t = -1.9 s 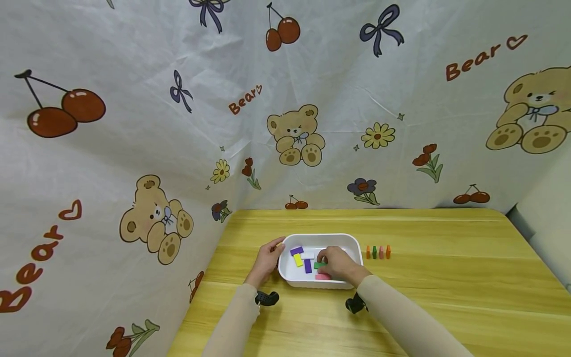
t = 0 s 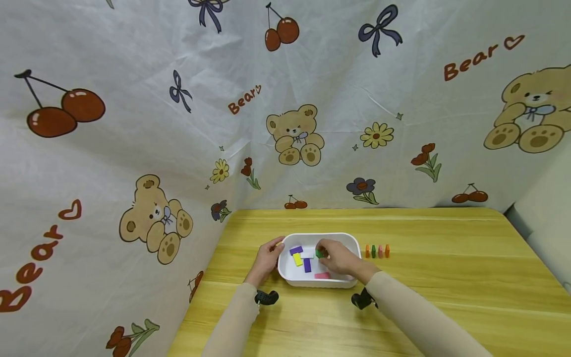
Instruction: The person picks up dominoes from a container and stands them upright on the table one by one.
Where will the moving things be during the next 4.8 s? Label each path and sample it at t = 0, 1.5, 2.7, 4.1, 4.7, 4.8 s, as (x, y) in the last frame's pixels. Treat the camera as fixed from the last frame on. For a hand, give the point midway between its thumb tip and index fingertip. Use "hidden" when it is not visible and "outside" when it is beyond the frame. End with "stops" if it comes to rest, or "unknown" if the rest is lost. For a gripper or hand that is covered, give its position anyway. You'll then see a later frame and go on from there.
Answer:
green domino: (319, 254) (347, 245) (374, 242) (396, 242) (394, 248) (395, 248)
right hand: (323, 259) (349, 249) (376, 247) (398, 246) (399, 250) (399, 251)

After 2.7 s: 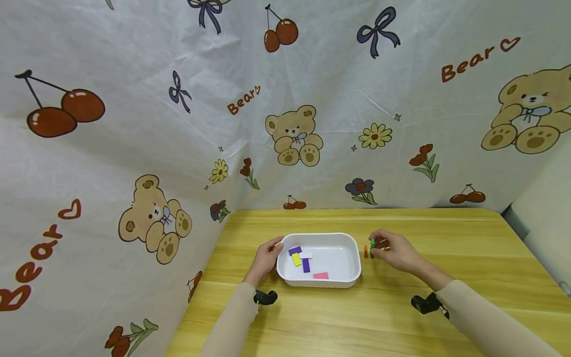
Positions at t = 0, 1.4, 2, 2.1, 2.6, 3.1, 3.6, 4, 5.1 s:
green domino: (372, 242) (394, 242) (392, 248) (393, 248) stops
right hand: (374, 247) (396, 246) (397, 250) (397, 251) (396, 253) (396, 253) (399, 255) (403, 257) (385, 255)

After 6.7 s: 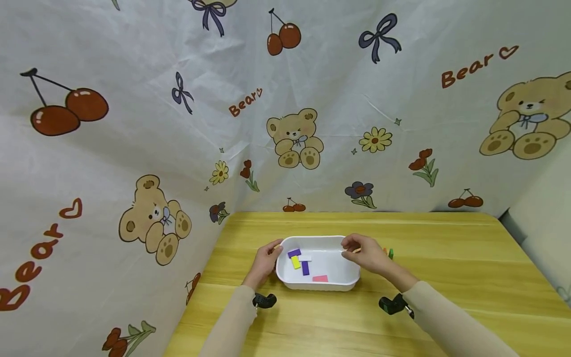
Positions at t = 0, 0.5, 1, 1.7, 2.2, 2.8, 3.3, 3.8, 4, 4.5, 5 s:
pink domino: (320, 279) (320, 279) (320, 279) (320, 279) (320, 279) (317, 278) (317, 276) (317, 276) (316, 273) (316, 270) (314, 265)
right hand: (347, 251) (340, 254) (332, 259) (324, 267) (320, 272) (319, 276) (321, 278) (321, 278) (320, 276) (320, 272) (317, 268)

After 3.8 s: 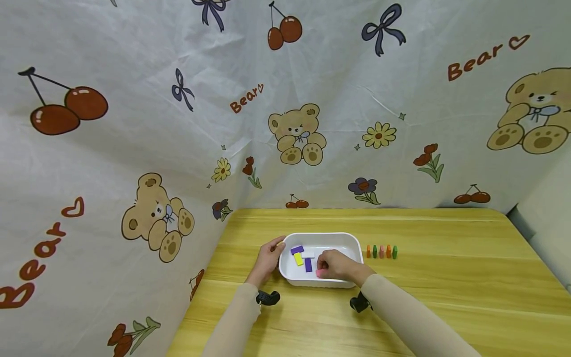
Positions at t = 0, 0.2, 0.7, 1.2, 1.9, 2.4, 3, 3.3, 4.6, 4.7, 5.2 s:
pink domino: (320, 273) (319, 271) (319, 267) (317, 262) (320, 254) (326, 249) (336, 249) (342, 248) (366, 246) (367, 247) (370, 253)
right hand: (323, 275) (323, 273) (322, 269) (320, 265) (323, 257) (330, 254) (340, 253) (345, 252) (370, 249) (370, 251) (372, 258)

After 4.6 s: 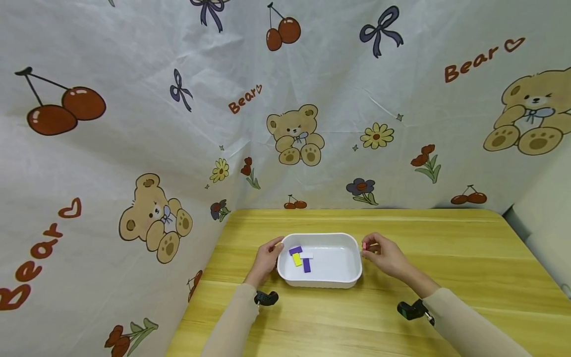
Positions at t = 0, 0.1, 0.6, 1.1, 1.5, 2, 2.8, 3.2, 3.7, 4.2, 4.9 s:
pink domino: (364, 246) (365, 247) (368, 254) (367, 258) (367, 261) stops
right hand: (368, 250) (368, 251) (370, 258) (370, 263) (370, 266) (371, 267) (372, 265) (370, 259) (356, 256) (341, 258) (327, 260)

